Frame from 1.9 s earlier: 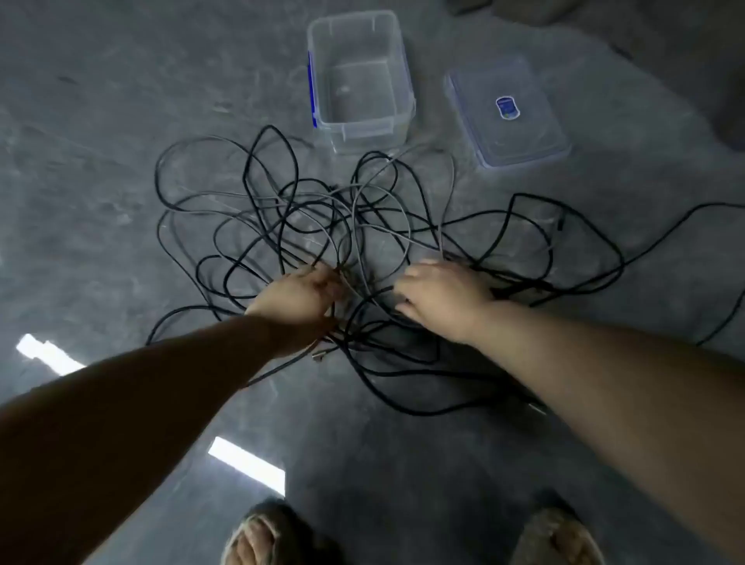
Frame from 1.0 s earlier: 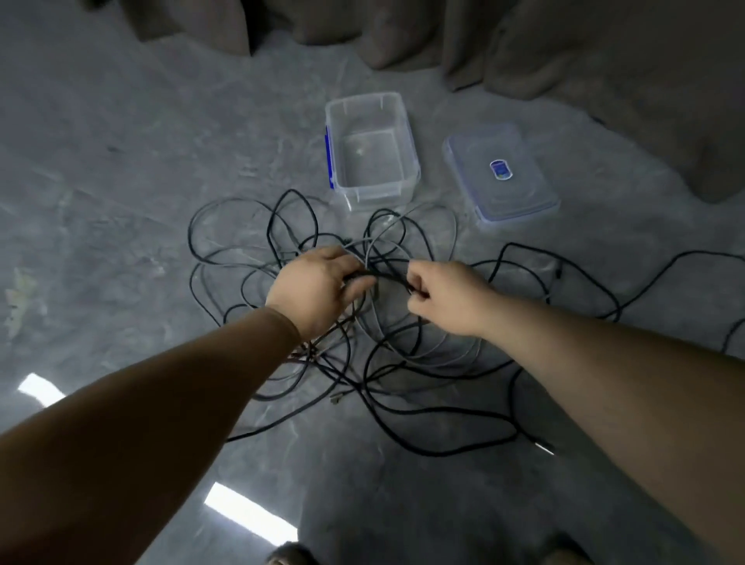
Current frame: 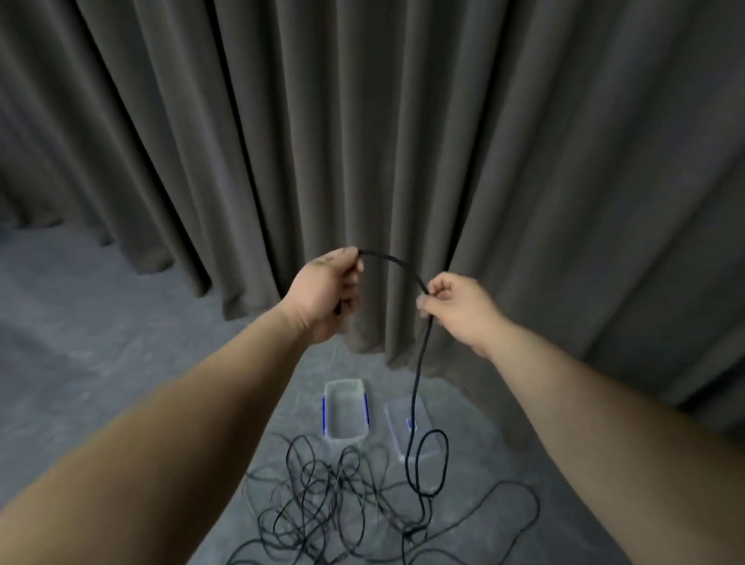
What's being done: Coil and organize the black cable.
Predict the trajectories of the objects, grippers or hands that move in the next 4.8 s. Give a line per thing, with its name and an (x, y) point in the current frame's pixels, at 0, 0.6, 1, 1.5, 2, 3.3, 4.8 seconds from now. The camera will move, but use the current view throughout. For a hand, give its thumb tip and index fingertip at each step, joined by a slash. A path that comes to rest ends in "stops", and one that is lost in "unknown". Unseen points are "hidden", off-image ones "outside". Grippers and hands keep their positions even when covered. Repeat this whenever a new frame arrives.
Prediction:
black cable: (426, 326) (387, 104) (333, 168) (387, 143) (379, 126) (382, 132) (347, 91)
left hand: (354, 250)/(358, 267) (286, 85)/(304, 76) (319, 92)/(335, 98) (373, 99)/(397, 112) (372, 89)/(392, 95) (368, 66)/(382, 70) (347, 28)/(347, 44)
right hand: (416, 300)/(428, 299) (400, 178)/(405, 190) (345, 146)/(323, 157) (389, 91)/(412, 89) (412, 85)/(410, 85) (414, 97)/(389, 78) (395, 107)/(367, 104)

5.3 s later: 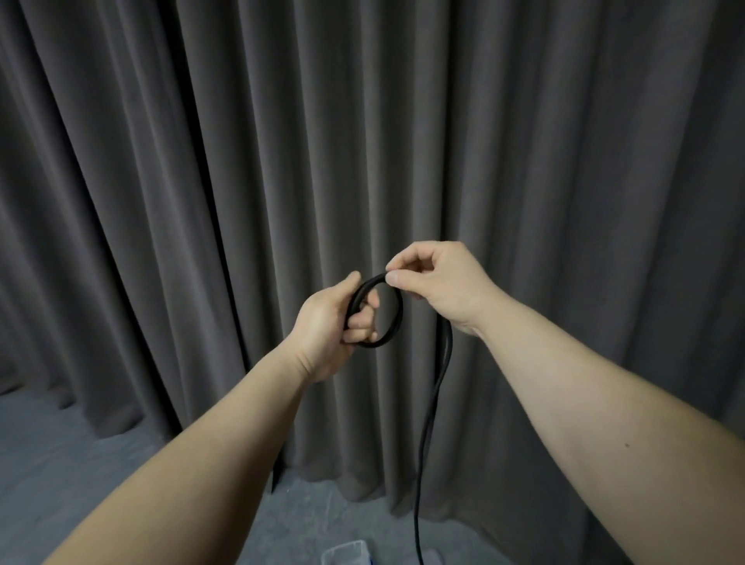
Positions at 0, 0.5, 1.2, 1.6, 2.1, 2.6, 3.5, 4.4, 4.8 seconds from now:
black cable: (376, 310) (384, 301) (324, 282) (356, 305) (375, 304) (393, 306) (401, 309) (326, 256) (351, 291)
left hand: (359, 274)/(378, 303) (353, 262)/(360, 288) (312, 247)/(303, 261) (352, 282)/(352, 300) (353, 263)/(360, 296) (372, 274)/(383, 298) (388, 278)/(393, 294) (303, 230)/(311, 235) (352, 271)/(360, 288)
right hand: (383, 278)/(388, 273) (399, 272)/(385, 263) (399, 332)/(376, 335) (363, 272)/(375, 264) (392, 266)/(380, 260) (410, 280)/(395, 268) (416, 263)/(406, 282) (402, 333)/(387, 327) (380, 289)/(361, 286)

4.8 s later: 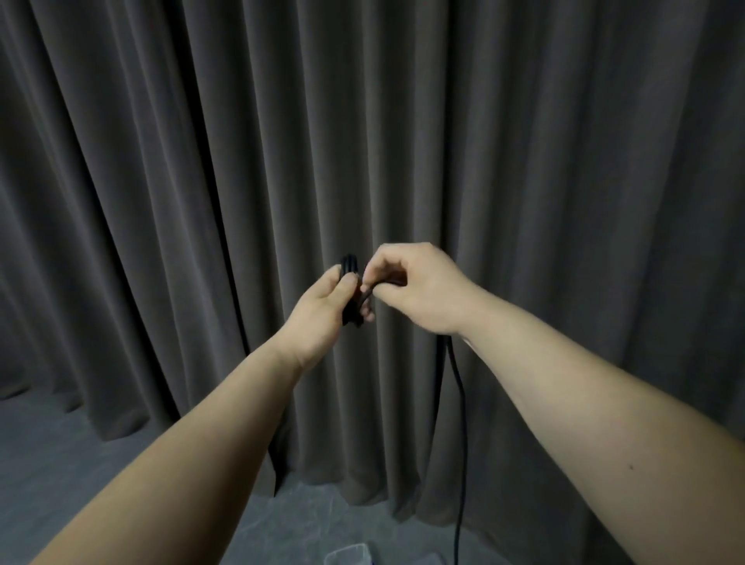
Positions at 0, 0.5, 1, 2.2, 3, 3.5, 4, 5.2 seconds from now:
black cable: (352, 291) (376, 318) (376, 309) (303, 253) (300, 282) (307, 278) (352, 291) (455, 310)
left hand: (353, 273)/(361, 289) (368, 290)/(364, 314) (361, 272)/(358, 304) (269, 235)/(283, 214) (276, 262)/(287, 245) (282, 255)/(295, 238) (336, 283)/(352, 254) (436, 274)/(455, 269)
right hand: (379, 289)/(361, 287) (386, 293)/(377, 286) (397, 276)/(378, 265) (404, 321)/(408, 325) (411, 258)/(411, 268) (429, 266)/(431, 277) (408, 324)/(403, 327) (463, 272)/(454, 260)

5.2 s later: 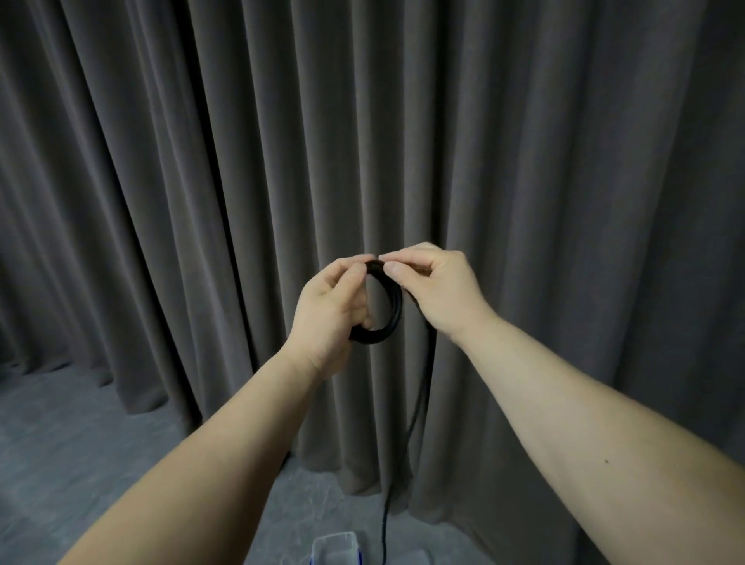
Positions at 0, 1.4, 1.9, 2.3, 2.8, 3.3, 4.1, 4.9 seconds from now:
black cable: (376, 303) (309, 306) (350, 302) (356, 299) (352, 296) (322, 271) (307, 274) (327, 292)
left hand: (357, 267)/(376, 263) (301, 285)/(306, 261) (337, 279)/(346, 266) (345, 272)/(353, 261) (340, 281)/(349, 262) (293, 246)/(299, 237) (302, 263)/(302, 238) (310, 263)/(330, 258)
right hand: (387, 266)/(377, 254) (335, 277)/(322, 278) (328, 333)/(362, 252) (329, 338)/(359, 246) (341, 333)/(349, 251) (372, 335)/(374, 302) (329, 295)/(312, 298) (309, 278)/(339, 269)

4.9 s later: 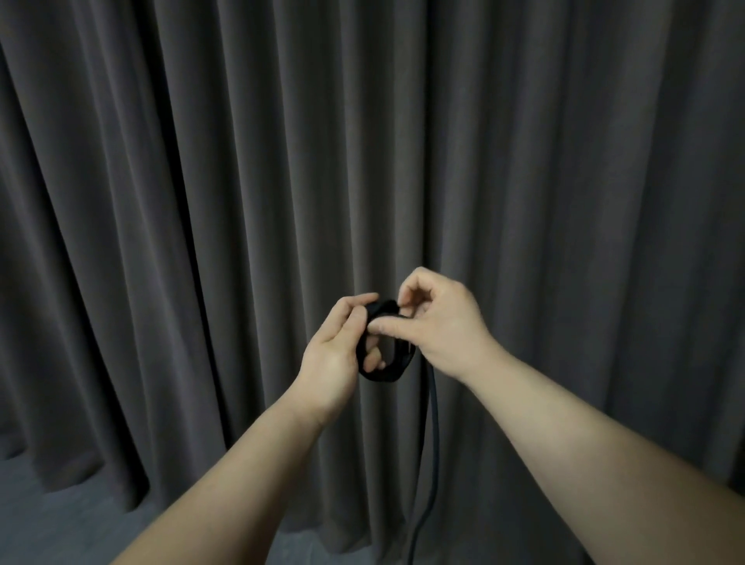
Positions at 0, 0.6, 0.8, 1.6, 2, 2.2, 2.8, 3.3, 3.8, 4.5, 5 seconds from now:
black cable: (385, 340) (371, 345) (381, 352) (315, 304) (320, 306) (336, 306) (326, 320) (319, 328) (335, 314) (358, 338) (371, 344)
left hand: (361, 308)/(382, 301) (358, 318)/(372, 305) (372, 321)/(386, 311) (282, 274)/(302, 266) (292, 280)/(307, 268) (314, 279)/(326, 268) (303, 296)/(318, 284) (294, 301)/(309, 291) (331, 308)/(335, 276) (356, 328)/(363, 304) (349, 322)/(359, 310)
right hand: (366, 326)/(403, 314) (396, 318)/(390, 315) (387, 304)/(409, 303) (416, 275)/(448, 295) (437, 304)/(438, 309) (413, 340)/(407, 344) (430, 291)/(428, 299) (436, 310)/(452, 310) (393, 362)/(395, 377) (382, 334)/(377, 338) (396, 331)/(410, 323)

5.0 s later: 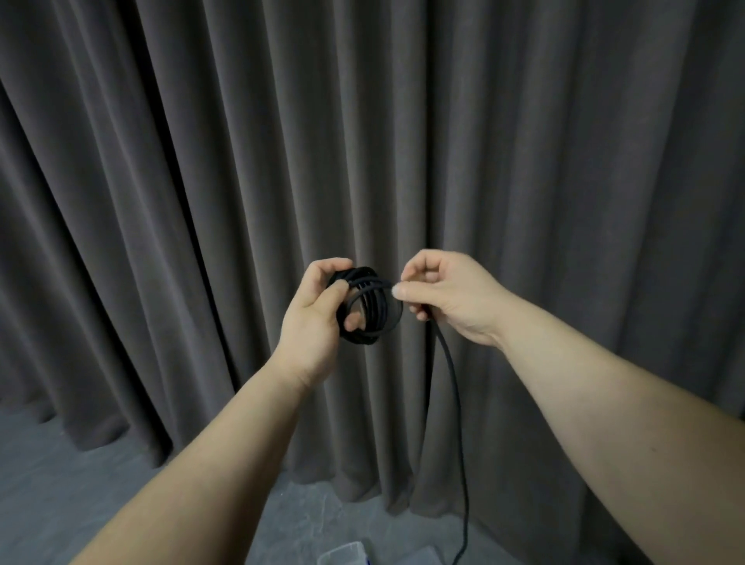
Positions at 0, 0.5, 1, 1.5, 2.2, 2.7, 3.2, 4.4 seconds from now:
black cable: (365, 305) (380, 307) (377, 299) (386, 303) (378, 307) (380, 308) (312, 265) (312, 286)
left hand: (343, 283)/(353, 269) (367, 277)/(372, 274) (364, 284)/(363, 264) (379, 279)/(382, 255) (375, 292)/(392, 273) (375, 274)/(374, 246) (271, 234)/(290, 220) (290, 257)/(302, 244)
right hand: (393, 291)/(406, 282) (390, 275)/(393, 273) (397, 278)/(388, 257) (399, 266)/(375, 260) (388, 256)/(372, 279) (397, 256)/(379, 293) (388, 361)/(386, 346) (404, 237)/(393, 231)

